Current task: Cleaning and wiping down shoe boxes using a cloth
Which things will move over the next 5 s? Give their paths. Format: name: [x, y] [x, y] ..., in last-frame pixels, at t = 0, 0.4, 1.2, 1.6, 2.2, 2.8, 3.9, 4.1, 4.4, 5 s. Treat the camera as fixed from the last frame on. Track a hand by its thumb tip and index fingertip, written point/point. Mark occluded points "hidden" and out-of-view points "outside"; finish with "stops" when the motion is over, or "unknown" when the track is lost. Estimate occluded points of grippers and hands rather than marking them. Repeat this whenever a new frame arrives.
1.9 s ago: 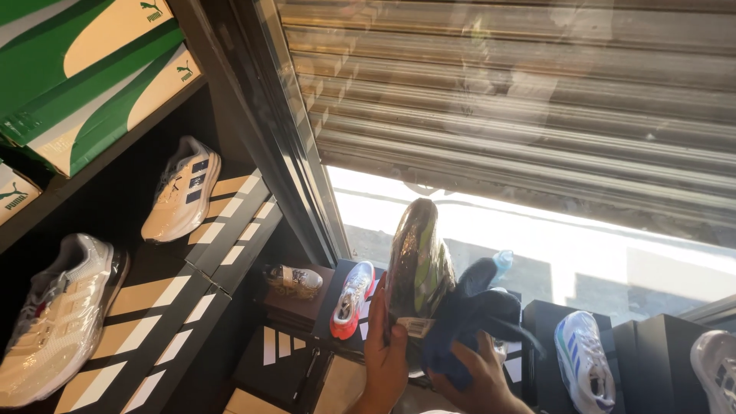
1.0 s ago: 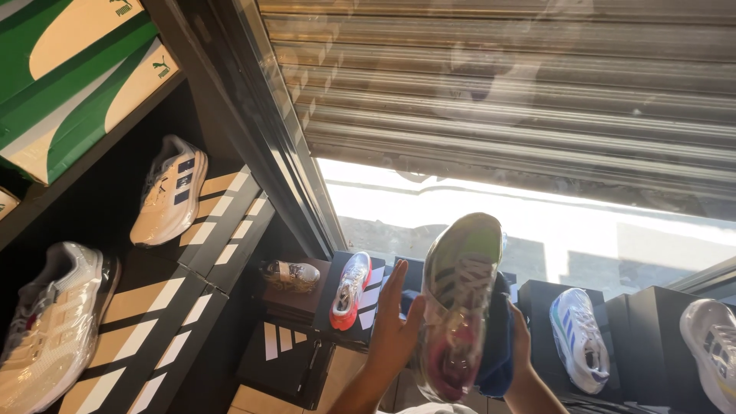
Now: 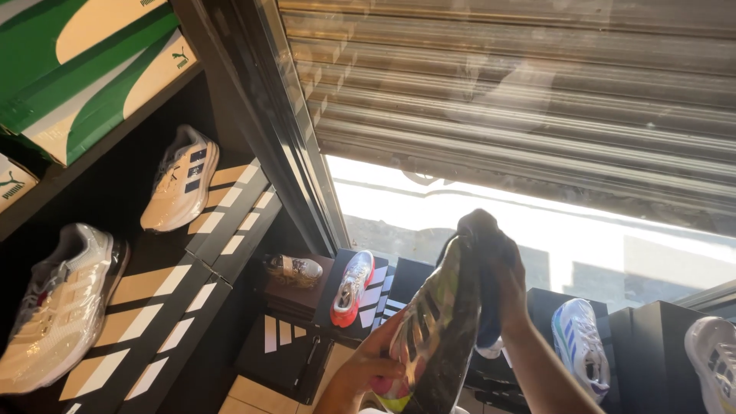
green, silver and pink sneaker: [437, 328] [407, 292] [439, 316] [428, 269] [444, 323] [379, 300] [361, 293] stops
blue cloth: [483, 270] [455, 319] [484, 271] [464, 331] [470, 353] [390, 319] [429, 318] [429, 321] [440, 286] [408, 267]
left hand: [396, 371]/[414, 308] [381, 335]/[386, 288] [403, 354]/[415, 289] [433, 337]/[407, 278] [464, 346]/[426, 321] [379, 323]/[364, 303] [393, 303]/[399, 292] [402, 328]/[399, 313] [407, 342]/[400, 320] [409, 340]/[402, 316]
right hand: [487, 270]/[482, 241] [455, 357]/[454, 319] [480, 282]/[485, 246] [466, 333]/[470, 305] [466, 334]/[471, 329] [388, 309]/[401, 309] [400, 328]/[426, 316] [403, 332]/[409, 314] [414, 293]/[423, 280] [400, 259]/[405, 254]

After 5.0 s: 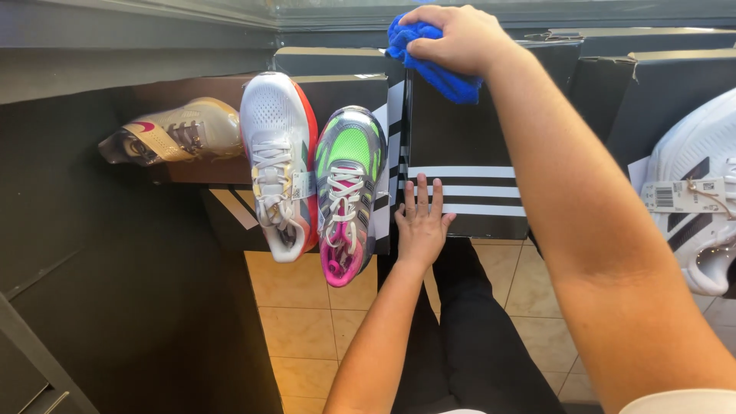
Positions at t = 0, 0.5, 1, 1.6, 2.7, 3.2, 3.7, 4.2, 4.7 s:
blue cloth: [431, 60] [469, 69] [546, 64] [492, 226] [515, 187] [530, 221] [438, 214] [367, 180] [388, 199]
black shoe box with three white stripes: [471, 140] [471, 140] [471, 140] [471, 140] [479, 173] [491, 186] [512, 219] [441, 204] [432, 202]
left hand: [455, 210]/[436, 179] [452, 212]/[436, 182] [448, 211]/[434, 179] [431, 209]/[432, 179] [437, 233]/[417, 202] [442, 234]/[411, 206] [416, 277]/[377, 217] [341, 240]/[311, 194] [357, 248]/[333, 200]
right hand: [409, 45]/[415, 12] [435, 122]/[433, 86] [486, 84]/[525, 44] [454, 240]/[497, 235] [481, 210]/[517, 189] [501, 251]/[537, 224] [421, 293]/[425, 241] [343, 241]/[349, 209] [355, 263]/[361, 240]

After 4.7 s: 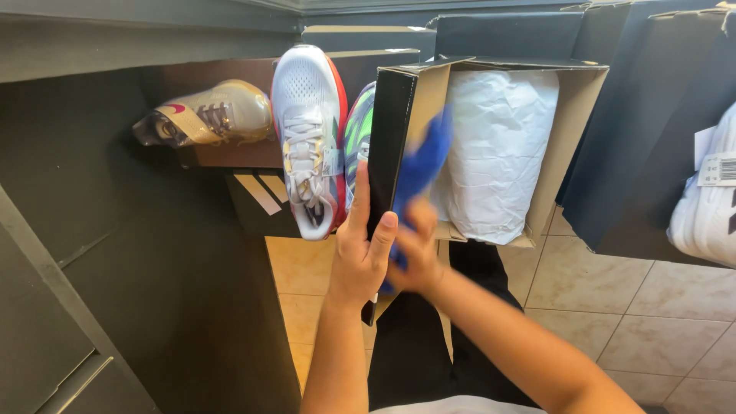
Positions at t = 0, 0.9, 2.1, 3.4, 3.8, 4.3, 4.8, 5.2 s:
blue cloth: [420, 173] [545, 347] [482, 353] [521, 297] [499, 215] [505, 204] [507, 226] [485, 287]
black shoe box with three white stripes: [483, 155] [520, 150] [503, 301] [556, 252] stops
black shoe box with three white stripes: [506, 34] [506, 34] [506, 34] [506, 34] [506, 34] [485, 152] [478, 177] [469, 224]
left hand: [391, 216]/[365, 166] [516, 143]/[494, 97] [515, 280]/[510, 238] [475, 216]/[491, 189] [462, 217]/[470, 192] [441, 206]/[418, 198] [444, 215]/[424, 208] [432, 276]/[417, 253]
right hand: [384, 239]/[391, 215] [532, 310]/[529, 290] [512, 339]/[503, 327] [532, 305]/[525, 292] [488, 215]/[531, 195] [511, 202]/[525, 207] [516, 233]/[524, 226] [495, 294]/[502, 281]

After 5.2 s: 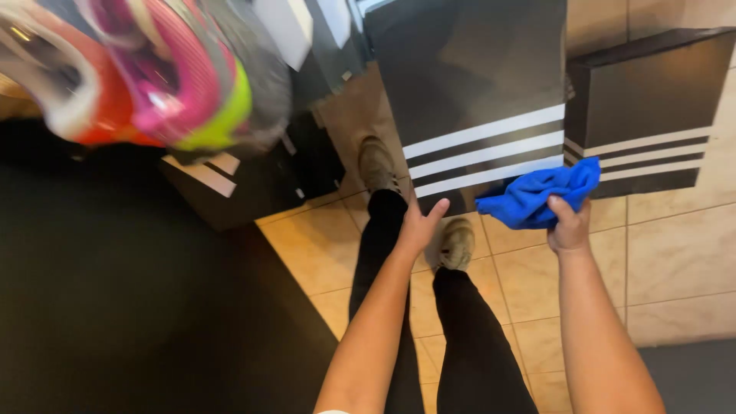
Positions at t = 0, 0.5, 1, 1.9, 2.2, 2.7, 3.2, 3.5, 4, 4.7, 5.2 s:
blue cloth: [538, 194] [542, 212] [508, 166] [503, 70] [526, 78] [510, 51] [538, 138] [487, 157] [494, 155] [536, 131] [508, 179]
black shoe box with three white stripes: [474, 98] [507, 135] [478, 126] [484, 137] [484, 137] [484, 137] [484, 137] [488, 130] [491, 129] [491, 127] [495, 132]
left hand: [446, 200]/[420, 179] [468, 212]/[446, 188] [464, 165]/[463, 144] [471, 156]/[469, 132] [470, 154]/[472, 135] [478, 156]/[478, 137] [449, 152]/[450, 137] [432, 109]/[423, 88] [437, 103]/[433, 83] [443, 98]/[427, 83] [450, 119]/[439, 98]
right hand: [557, 199]/[564, 177] [556, 216]/[561, 201] [504, 170]/[533, 153] [478, 70]/[492, 30] [487, 87]/[495, 57] [479, 37]/[505, 28] [495, 135]/[510, 106] [456, 178]/[459, 148] [460, 166]/[465, 135] [548, 110]/[547, 105] [494, 197]/[533, 155]

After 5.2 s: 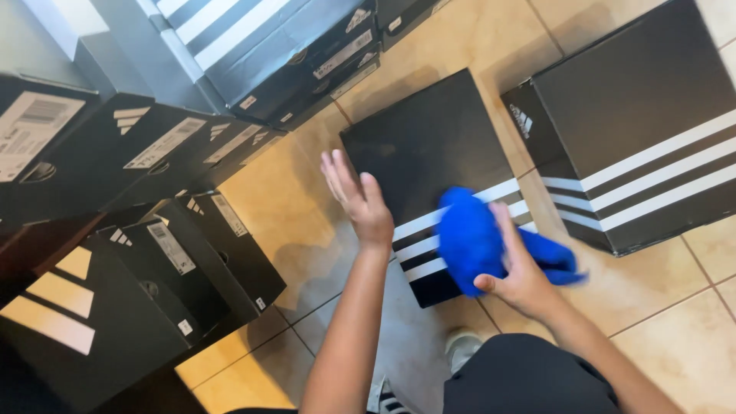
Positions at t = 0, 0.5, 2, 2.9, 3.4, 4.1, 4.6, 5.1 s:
blue cloth: [483, 244] [367, 146] [473, 210] [352, 255] [330, 256] [390, 178] [553, 301] [520, 318]
black shoe box with three white stripes: [439, 184] [445, 179] [439, 172] [395, 193] [380, 204] [389, 207] [451, 194] [459, 201]
left hand: [372, 180]/[344, 154] [379, 167]/[365, 142] [394, 189]/[381, 159] [280, 218]/[281, 166] [239, 227]/[227, 187] [281, 228]/[259, 177] [387, 174]/[371, 122] [445, 153]/[412, 108]
right hand: [471, 275]/[506, 202] [475, 230]/[514, 178] [477, 232]/[501, 194] [399, 213]/[400, 200] [321, 265]/[312, 217] [406, 217]/[385, 203] [580, 332]/[564, 329] [509, 297]/[508, 283]

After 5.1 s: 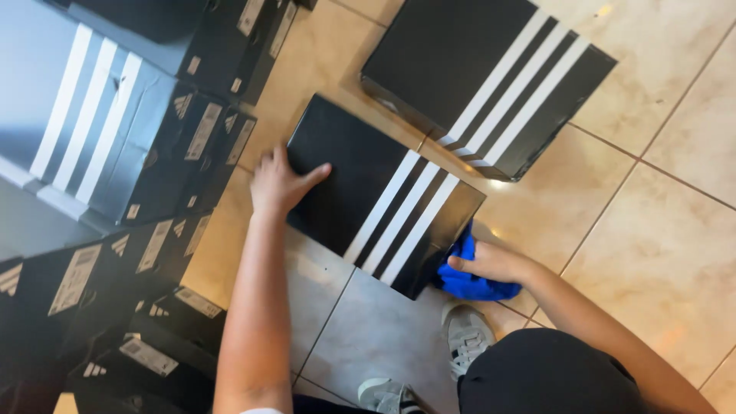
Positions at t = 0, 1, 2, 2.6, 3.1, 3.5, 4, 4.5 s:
blue cloth: [474, 274] [609, 234] [607, 235] [260, 201] [315, 212] [373, 226] [470, 245] [434, 238]
black shoe box with three white stripes: [379, 195] [511, 89] [483, 57] stops
black shoe box with three white stripes: [81, 115] [81, 115] [81, 115] [67, 124] [175, 150] [248, 177] [354, 212] [355, 206]
left hand: [326, 166]/[285, 142] [401, 24]/outside [211, 264]/[196, 239] [175, 171]/[135, 163] [181, 168]/[144, 164] [140, 133]/[119, 146] [254, 185]/[233, 179] [283, 189]/[257, 178]
right hand: [450, 260]/[456, 246] [593, 194]/[595, 202] [582, 163]/[531, 179] [227, 172]/[232, 176] [290, 155]/[296, 203] [352, 177]/[367, 211] [446, 188]/[450, 227] [429, 219]/[432, 194]

